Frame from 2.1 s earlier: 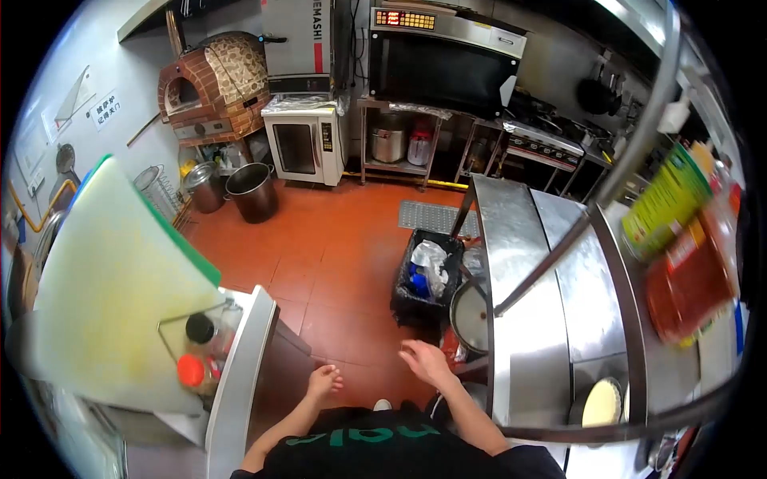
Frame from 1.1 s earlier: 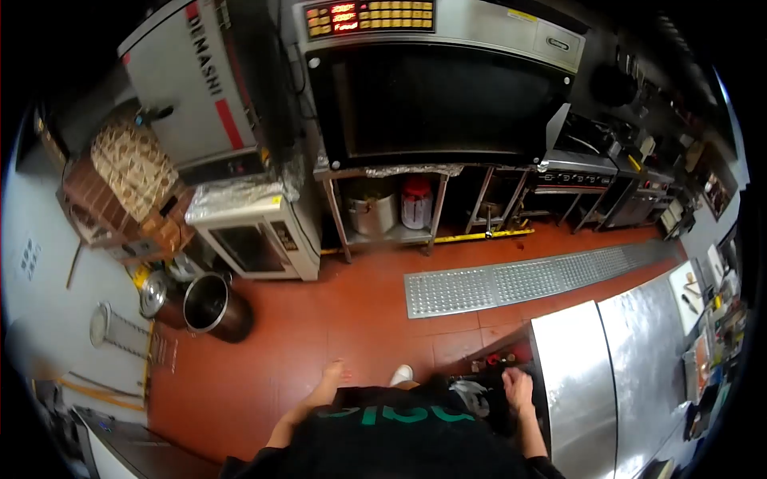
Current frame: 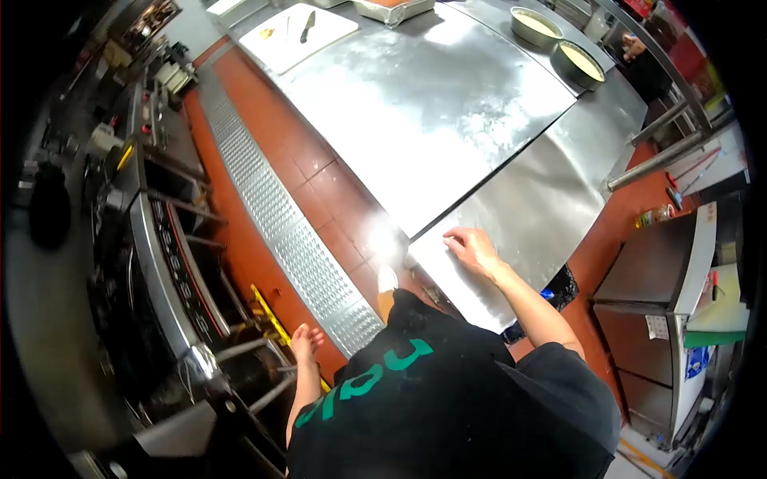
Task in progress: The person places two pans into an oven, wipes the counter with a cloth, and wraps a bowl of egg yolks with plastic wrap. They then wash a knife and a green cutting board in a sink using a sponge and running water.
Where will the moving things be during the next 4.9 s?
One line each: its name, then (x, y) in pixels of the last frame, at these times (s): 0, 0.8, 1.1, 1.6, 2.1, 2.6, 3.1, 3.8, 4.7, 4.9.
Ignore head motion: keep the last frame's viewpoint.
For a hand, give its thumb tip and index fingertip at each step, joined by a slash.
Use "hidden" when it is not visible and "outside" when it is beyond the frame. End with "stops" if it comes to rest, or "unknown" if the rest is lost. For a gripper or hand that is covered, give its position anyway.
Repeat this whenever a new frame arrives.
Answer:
black round pan of batter: (578, 65) (578, 65) (578, 65) (577, 61) (578, 65) (559, 74) (527, 93) (525, 104) stops
silver round pan of batter: (536, 28) (536, 28) (536, 28) (536, 28) (536, 28) (536, 28) (536, 28) (532, 24) (443, 23) (405, 43)
left hand: (306, 326)/(307, 325) (405, 67)/(407, 45) (414, 66)/(421, 47) (414, 71)/(419, 57) unknown
right hand: (448, 243)/(448, 238) (524, 68)/(524, 74) (567, 67)/(570, 71) (572, 68)/(574, 65) (575, 71)/(576, 69) (551, 84)/(552, 79) (512, 108)/(515, 101) (525, 34)/(527, 27) (427, 40)/(426, 37) (385, 69)/(385, 65)

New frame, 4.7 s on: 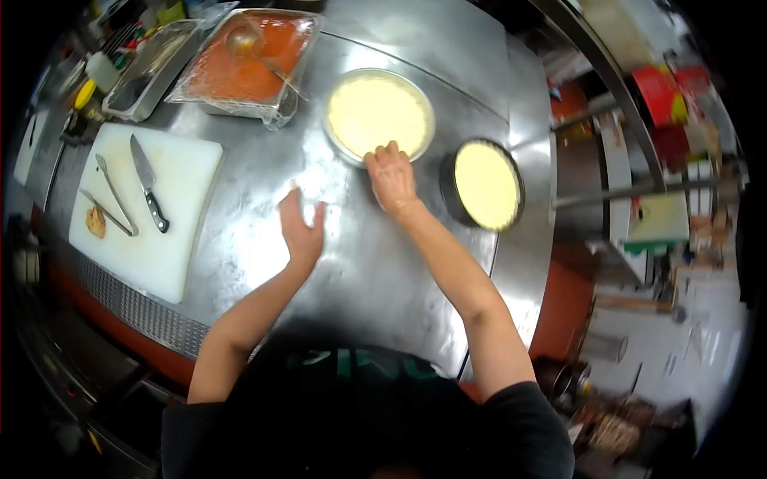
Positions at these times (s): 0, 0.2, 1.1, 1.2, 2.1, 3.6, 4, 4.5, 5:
silver round pan of batter: (379, 116) (348, 190) (334, 260) (336, 271) (343, 301) outside outside stops
left hand: (322, 207)/(297, 188) (263, 233)/(253, 223) (280, 255)/(293, 228) (281, 261)/(295, 240) (310, 242)/(329, 217) outside outside outside (467, 300)/(463, 301)
right hand: (376, 168)/(373, 164) (350, 255)/(348, 249) outside outside (378, 341)/(384, 334) outside outside outside (561, 445)/(561, 438)

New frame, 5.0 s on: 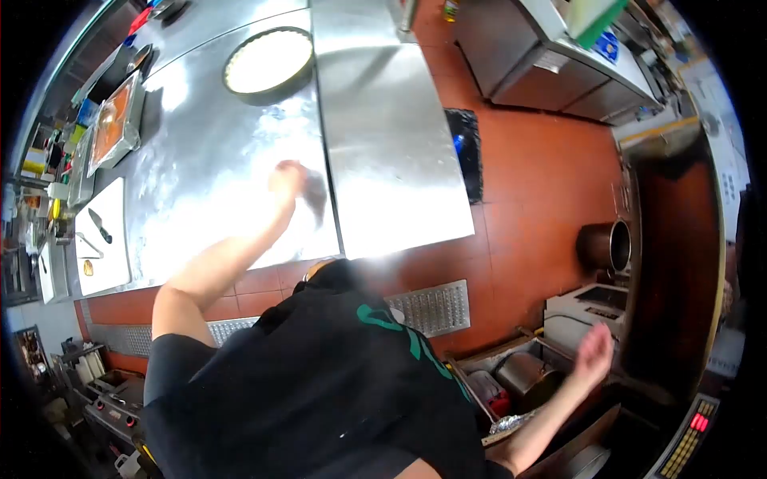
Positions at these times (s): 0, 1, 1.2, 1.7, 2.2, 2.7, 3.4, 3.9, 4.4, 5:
black round pan of batter: (270, 65) (275, 74) (301, 75) (570, 320) (561, 469) outside outside outside outside outside
dark glass oven door: (674, 263) (674, 263) (674, 263) (674, 263) (674, 263) (674, 263) (674, 263) (674, 263) (674, 263) (666, 281)
left hand: (296, 168)/(298, 172) (230, 78)/(234, 71) (244, 65)/(252, 56) (566, 218)/(579, 210) (604, 446)/(602, 449) outside (589, 459)/(587, 457) (591, 461)/(594, 457) (618, 450)/(625, 440) (723, 242)/(727, 246)
right hand: (608, 337)/(605, 325) (332, 69)/(330, 66) (369, 86)/(368, 80) (574, 377)/(581, 360) outside outside outside outside outside (538, 466)/(540, 456)

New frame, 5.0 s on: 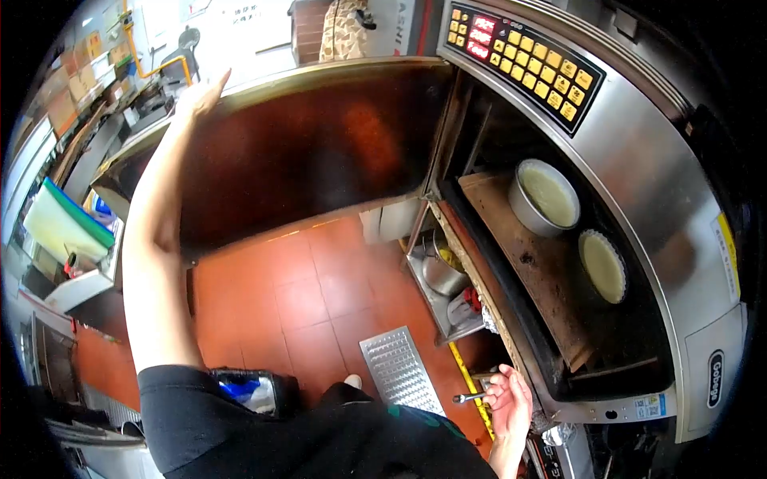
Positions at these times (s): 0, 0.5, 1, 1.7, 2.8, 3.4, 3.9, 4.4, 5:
dark glass oven door: (300, 150) (257, 323) (558, 262) (558, 262) (558, 262) (558, 262) (558, 262) hidden hidden
right hand: (518, 374)/(505, 368) outside/(430, 472) outside (380, 404)/(383, 383) (224, 290)/(227, 290) (146, 377)/(150, 375) (121, 402)/(125, 400) (95, 353)/(98, 353) (77, 357)/(80, 357)

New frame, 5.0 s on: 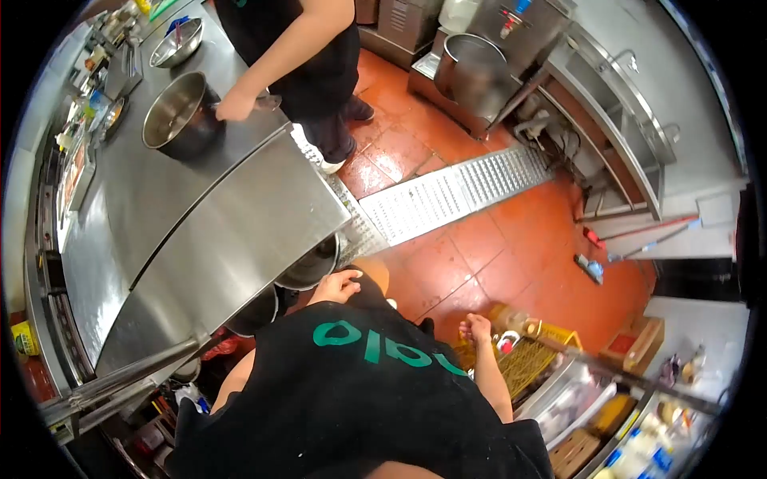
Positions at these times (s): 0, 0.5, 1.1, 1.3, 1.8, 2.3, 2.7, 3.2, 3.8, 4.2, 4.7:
large steel mixing bowl with spatula: (176, 43) (176, 43) (176, 43) (176, 43) (176, 43) (183, 46) (185, 31) (191, 21) (178, 45) (175, 65) (176, 58)
blue cloth: (177, 23) (177, 23) (177, 23) (177, 23) (177, 23) (177, 23) (175, 39) (147, 98) (194, 43) (178, 47) (180, 47)
left hand: (355, 286)/(355, 274) (434, 97)/(436, 94) (373, 26)/(372, 30) (344, 14)/(343, 17) (234, 24)/(233, 40) (209, 42)/(204, 52) (223, 20)/(219, 34) (230, 1)/(233, 14) (212, 25)/(211, 40) (204, 46)/(201, 59) (212, 28)/(215, 39)
right hand: (469, 314)/(465, 317) (511, 207)/(508, 213) (426, 27)/(425, 32) outside outside (207, 2)/outside (176, 43)/(165, 45) (143, 103)/(134, 101) (199, 32)/(190, 39) (165, 52)/(156, 58) (128, 116)/(128, 122)

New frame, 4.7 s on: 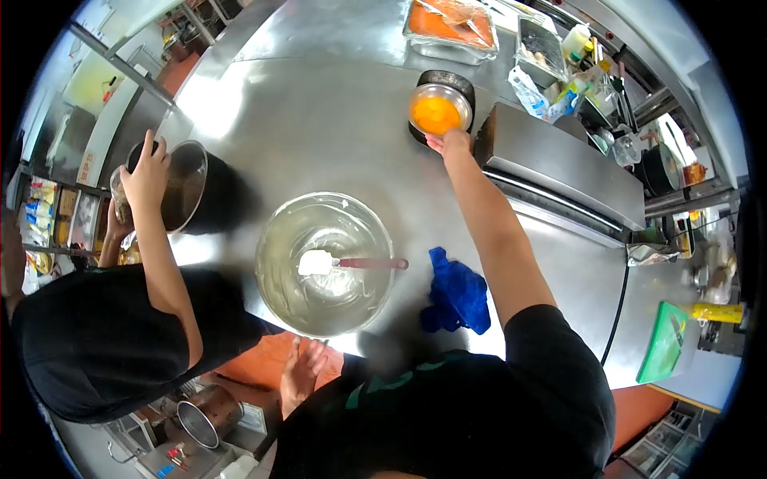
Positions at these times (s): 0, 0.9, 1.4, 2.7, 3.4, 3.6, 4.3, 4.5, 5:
small steel bowl of egg yolks: (439, 111) (475, 280) (467, 356) (637, 333) (637, 333) (637, 333) (635, 337) (627, 349) (595, 391)
yellow roll of plastic wrap: (717, 313) (717, 313) (717, 313) (717, 313) (719, 314) (718, 315) hidden (715, 332) (579, 270)
left hand: (304, 348)/(306, 333) (381, 365)/(390, 352) (396, 373)/(401, 366) (631, 363)/(628, 357) (625, 381)/(623, 378) (608, 381)/(603, 377) (616, 343)/(606, 333) (605, 356)/(598, 344) (563, 398)/(555, 386)
right hand: (449, 134)/(446, 131) (496, 301)/(489, 306) (478, 373)/(470, 379) (640, 368)/(629, 371) unknown

